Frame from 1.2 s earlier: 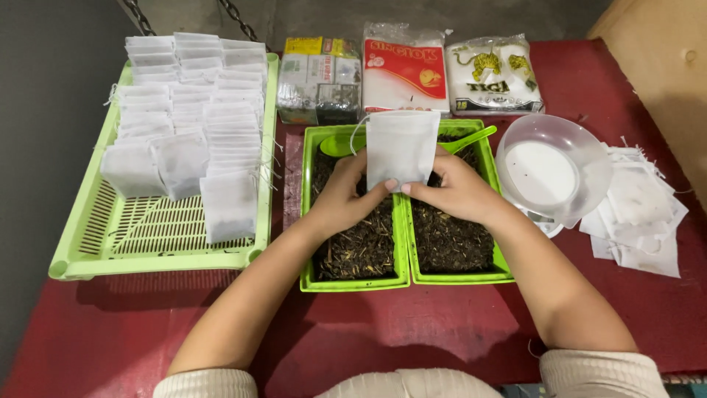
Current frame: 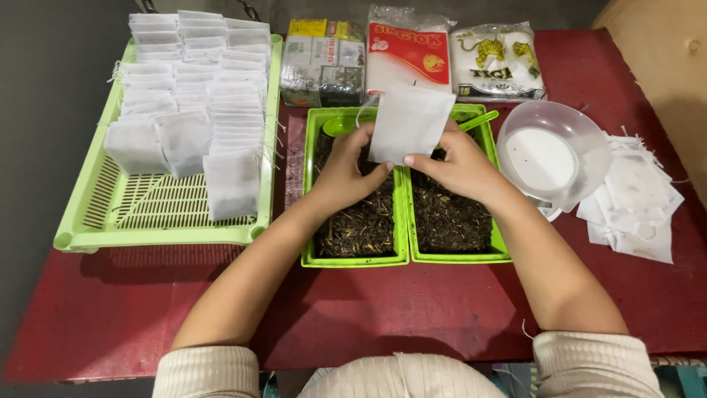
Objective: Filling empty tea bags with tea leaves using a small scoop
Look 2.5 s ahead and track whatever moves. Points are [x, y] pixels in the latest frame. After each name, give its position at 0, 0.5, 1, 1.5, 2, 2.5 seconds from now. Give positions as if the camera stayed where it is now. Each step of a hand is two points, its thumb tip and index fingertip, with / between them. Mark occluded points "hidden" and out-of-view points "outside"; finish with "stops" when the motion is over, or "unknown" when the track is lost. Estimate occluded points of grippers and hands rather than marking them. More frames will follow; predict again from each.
white drawstring tea bag: [410, 126] [407, 127] [416, 113] [396, 117] [398, 127] [406, 129]
left hand: [392, 161]/[392, 135] [391, 155]/[392, 134] [380, 138]/[368, 136] [407, 167]/[393, 131] [395, 156]/[393, 152] [403, 165]/[405, 159]

